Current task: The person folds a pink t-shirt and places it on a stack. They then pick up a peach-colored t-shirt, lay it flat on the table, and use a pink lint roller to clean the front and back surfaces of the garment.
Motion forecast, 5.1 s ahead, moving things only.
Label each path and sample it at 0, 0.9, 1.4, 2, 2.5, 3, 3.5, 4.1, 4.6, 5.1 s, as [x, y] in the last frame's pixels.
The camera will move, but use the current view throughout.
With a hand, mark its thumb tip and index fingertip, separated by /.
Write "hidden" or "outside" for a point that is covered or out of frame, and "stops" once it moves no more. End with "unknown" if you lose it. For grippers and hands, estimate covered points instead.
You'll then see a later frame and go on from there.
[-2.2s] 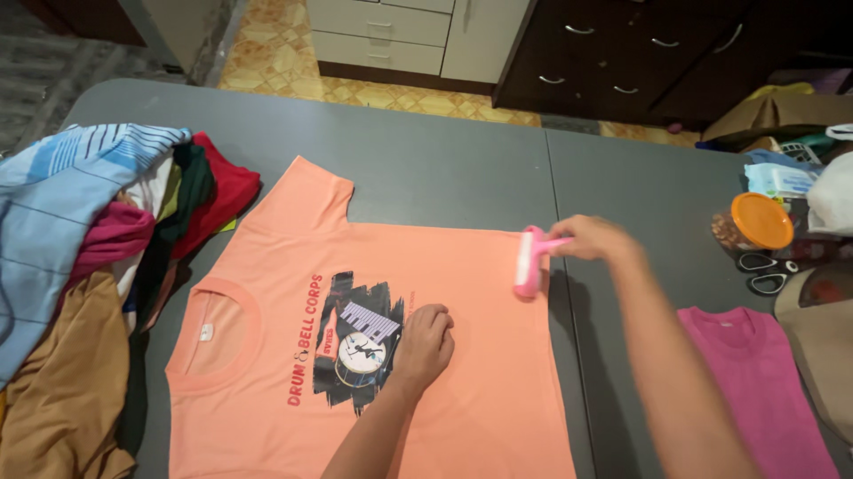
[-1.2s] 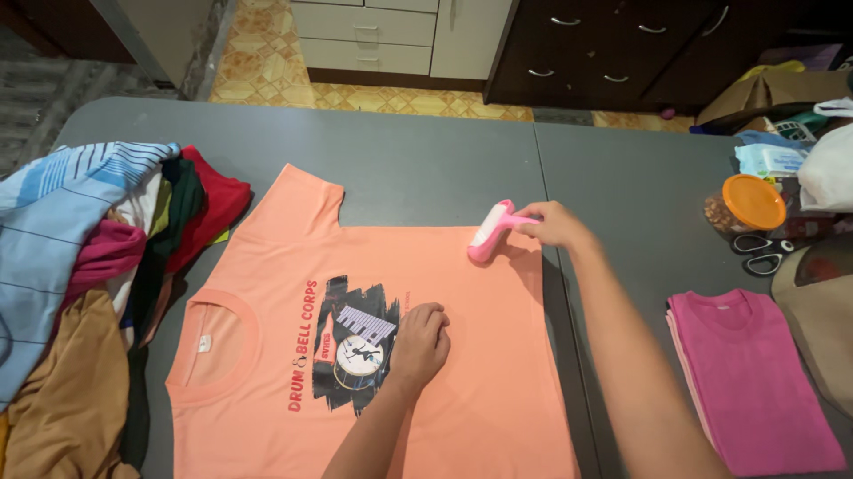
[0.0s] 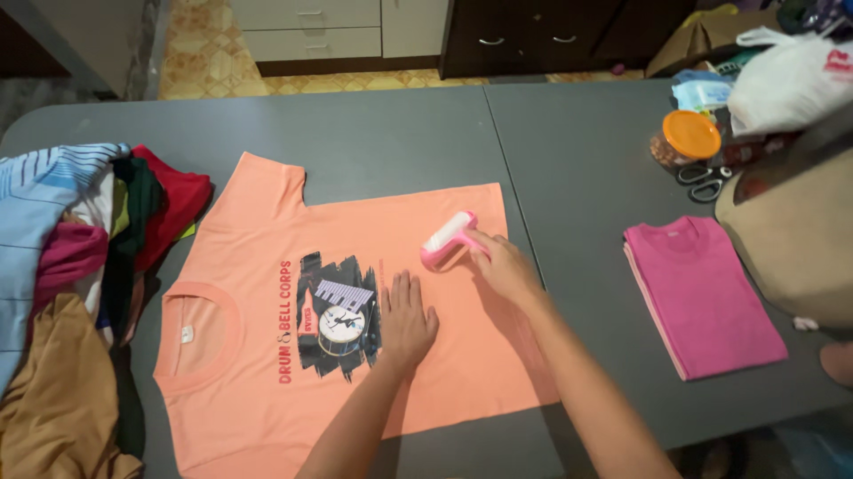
pink lint roller: [452, 239] [490, 302] [390, 331] [378, 370] [433, 423] [461, 420] [390, 412] [479, 368] [504, 383] [523, 355]
left hand: [431, 309]/[414, 278] [421, 388]/[421, 356] [367, 380]/[351, 345] [331, 377]/[329, 347] [304, 361]/[338, 342] [286, 343]/[335, 328] [312, 354]/[343, 340] [438, 373]/[430, 341] [453, 379]/[442, 345] [527, 446]/[537, 408]
right hand: [476, 252]/[471, 230] [505, 327]/[505, 287] [413, 345]/[409, 318] [406, 376]/[395, 351] [462, 432]/[444, 402] [469, 419]/[461, 397] [414, 415]/[403, 396] [504, 376]/[494, 356] [524, 389]/[522, 365] [531, 366]/[531, 336]

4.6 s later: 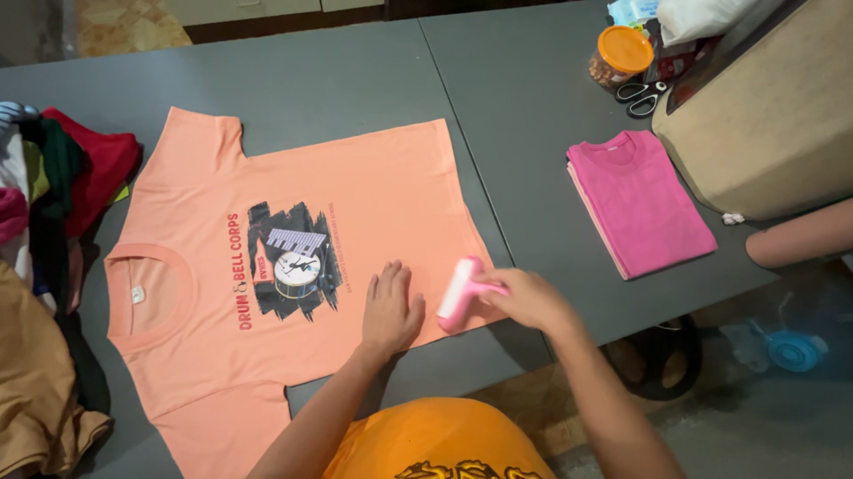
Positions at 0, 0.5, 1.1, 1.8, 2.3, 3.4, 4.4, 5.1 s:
pink lint roller: [464, 293] [480, 264] [485, 252] [443, 144] [459, 192] [381, 172] [413, 246] [284, 258]
left hand: [418, 299]/[405, 270] [492, 350]/[499, 318] [430, 278]/[435, 271] [450, 269]/[423, 233] [448, 269]/[424, 234] [341, 277]/[311, 253] [213, 328]/[156, 324] [147, 347]/[100, 330]
right hand: [482, 294]/[480, 276] [488, 273]/[486, 246] [504, 274]/[499, 256] [449, 155]/[445, 143] [463, 211]/[465, 185] [394, 188]/[387, 161] [430, 271]/[427, 240] [307, 258]/[298, 229]

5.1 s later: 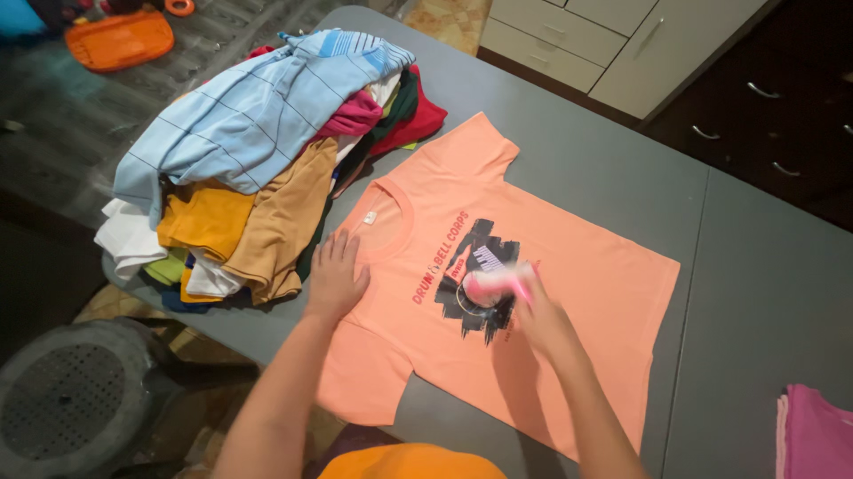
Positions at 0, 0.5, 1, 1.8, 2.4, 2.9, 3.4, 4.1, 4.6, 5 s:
pink lint roller: [501, 282] [439, 254] [483, 338] [494, 363] [393, 303] [329, 262] [384, 314] [442, 329] [441, 189] [451, 254]
left hand: [366, 268]/[353, 235] [361, 267]/[349, 236] [359, 265]/[347, 232] [330, 330]/[312, 292] [318, 334]/[296, 307] [317, 330]/[298, 304] [317, 329]/[301, 304] [331, 318]/[300, 283] [392, 256]/[376, 222] [388, 255]/[375, 221]
right hand: [521, 297]/[527, 269] [454, 264]/[457, 241] [500, 326]/[498, 312] [517, 374]/[510, 347] [407, 296]/[405, 286] [352, 271]/[350, 251] [401, 314]/[395, 294] [465, 331]/[456, 314] [455, 201]/[461, 184] [471, 242]/[480, 233]

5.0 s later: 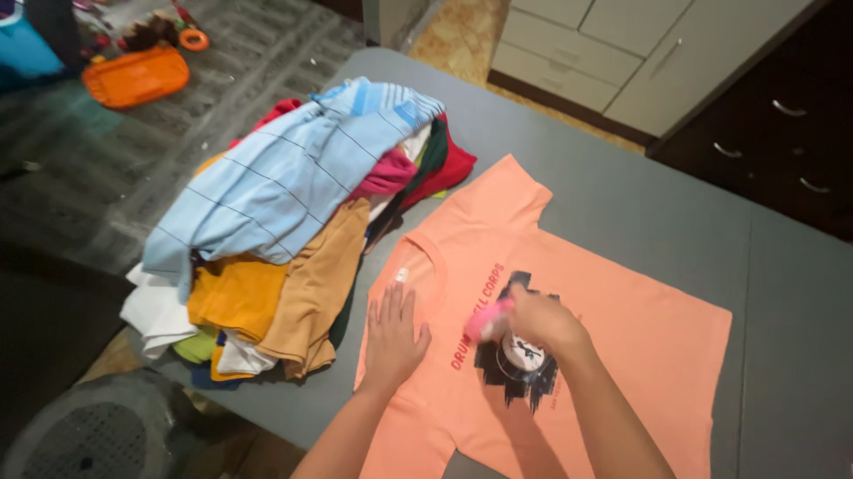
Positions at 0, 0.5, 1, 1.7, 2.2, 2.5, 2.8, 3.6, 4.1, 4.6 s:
pink lint roller: [489, 319] [467, 244] [459, 209] [520, 245] [567, 362] [700, 347] [737, 315] [717, 430] [668, 459] outside
peach printed t-shirt: [536, 345] [536, 345] [536, 345] [536, 345] [536, 345] [536, 345] [545, 355] [540, 417] [531, 459] [721, 176]
left hand: [424, 327]/[409, 290] [423, 326]/[408, 290] [423, 323]/[406, 290] [469, 309]/[460, 275] [476, 302]/[468, 269] [485, 263]/[477, 239] [478, 225]/[450, 200] [420, 320]/[405, 294] [407, 393]/[395, 392] [529, 134]/[522, 106]
right hand: [510, 308]/[518, 296] [483, 250]/[490, 253] [469, 226]/[477, 202] [529, 256]/[540, 242] [588, 378]/[599, 346] [691, 376]/[699, 374] [720, 335]/[720, 329] [716, 467]/[713, 462] outside outside

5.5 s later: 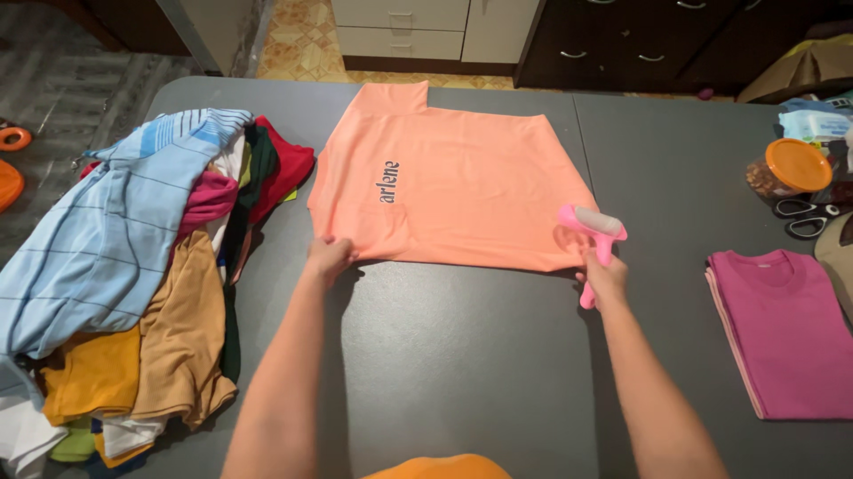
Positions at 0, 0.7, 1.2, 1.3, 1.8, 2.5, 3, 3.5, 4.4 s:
pink lint roller: [593, 232] [445, 273] [383, 334] [360, 307] [377, 385] [363, 385] [371, 394] [327, 328] [376, 370]
peach printed t-shirt: [450, 186] [442, 207] [429, 214] [431, 212] [422, 234] stops
left hand: [350, 240]/[347, 243] [365, 343]/[352, 329] [344, 371]/[340, 368] [345, 366]/[342, 366] [345, 413]/[341, 412] [271, 404]/[266, 394] stops
right hand: [588, 249]/[586, 250] [461, 288]/[476, 263] [394, 339]/[398, 324] [367, 307]/[369, 290] [392, 395]/[389, 371] [375, 400]/[373, 378] [379, 407]/[381, 386] [351, 351]/[357, 318] [394, 377]/[389, 345]

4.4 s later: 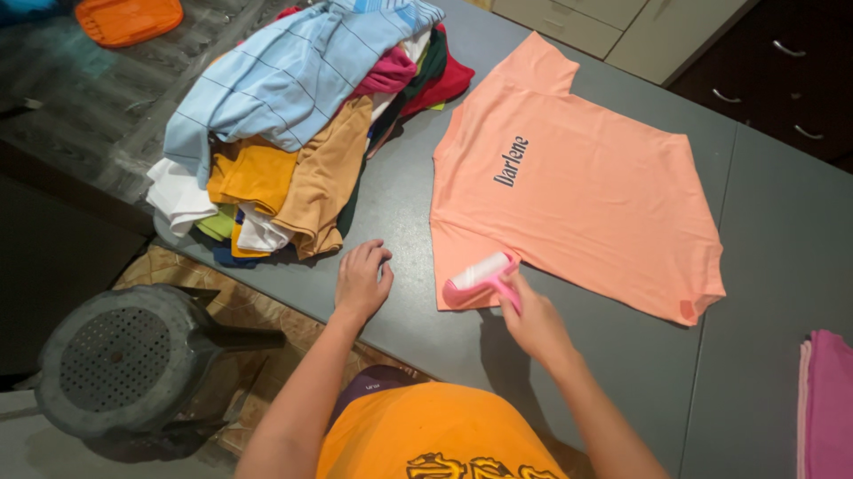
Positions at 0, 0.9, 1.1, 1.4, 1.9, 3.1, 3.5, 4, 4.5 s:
pink lint roller: [484, 281] [496, 244] [495, 248] [601, 289] [681, 289] [716, 274] [615, 293] [673, 314] [690, 320]
peach printed t-shirt: [568, 186] [568, 186] [568, 186] [573, 192] [519, 219] [543, 241] [549, 238] [539, 248] [574, 234]
left hand: [386, 267]/[386, 257] [445, 268]/[430, 247] [451, 271]/[436, 250] [438, 257]/[429, 262] [379, 287]/[357, 269] [668, 215]/[676, 196] [669, 202]/[665, 193] [606, 228]/[614, 219] [726, 189]/[728, 153]
right hand: [500, 292]/[504, 265] [501, 262]/[512, 243] [503, 275]/[520, 252] [601, 325]/[608, 325] [650, 321]/[665, 321] [687, 294]/[696, 292] [627, 328]/[629, 315] [658, 336]/[664, 327] [670, 338]/[681, 334]

